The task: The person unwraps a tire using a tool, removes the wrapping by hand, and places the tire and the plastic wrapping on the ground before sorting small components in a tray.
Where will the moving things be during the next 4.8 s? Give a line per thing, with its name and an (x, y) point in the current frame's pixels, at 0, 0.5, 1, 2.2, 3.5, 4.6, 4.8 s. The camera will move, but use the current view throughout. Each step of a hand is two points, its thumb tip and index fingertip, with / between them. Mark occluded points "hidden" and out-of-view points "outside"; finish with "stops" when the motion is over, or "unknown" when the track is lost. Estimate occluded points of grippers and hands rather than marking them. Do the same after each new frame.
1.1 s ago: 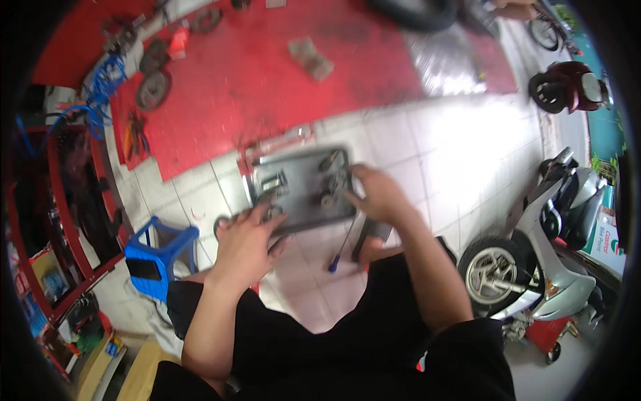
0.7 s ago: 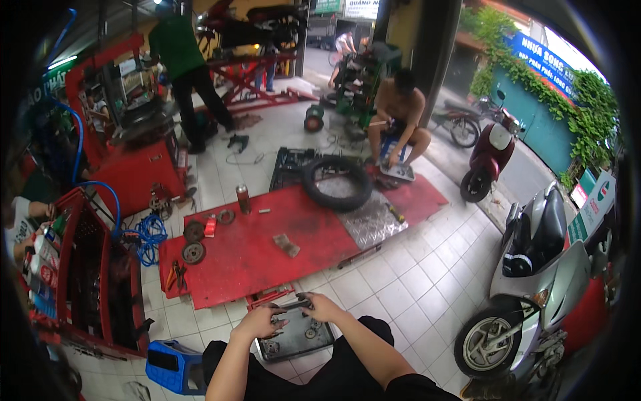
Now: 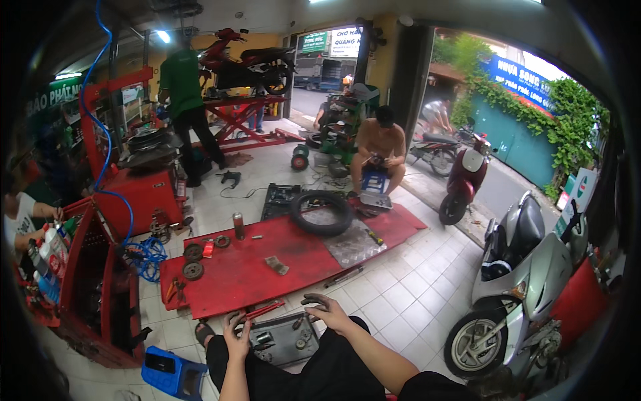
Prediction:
left hand: (249, 322)/(244, 316) (290, 352)/(291, 344) (256, 297)/(258, 295) (259, 315)/(256, 313) (280, 344)/(272, 337) stops
right hand: (308, 309)/(306, 296) (341, 282)/(341, 273) (298, 291)/(298, 280) (289, 311)/(288, 298) (289, 332)/(291, 325) stops

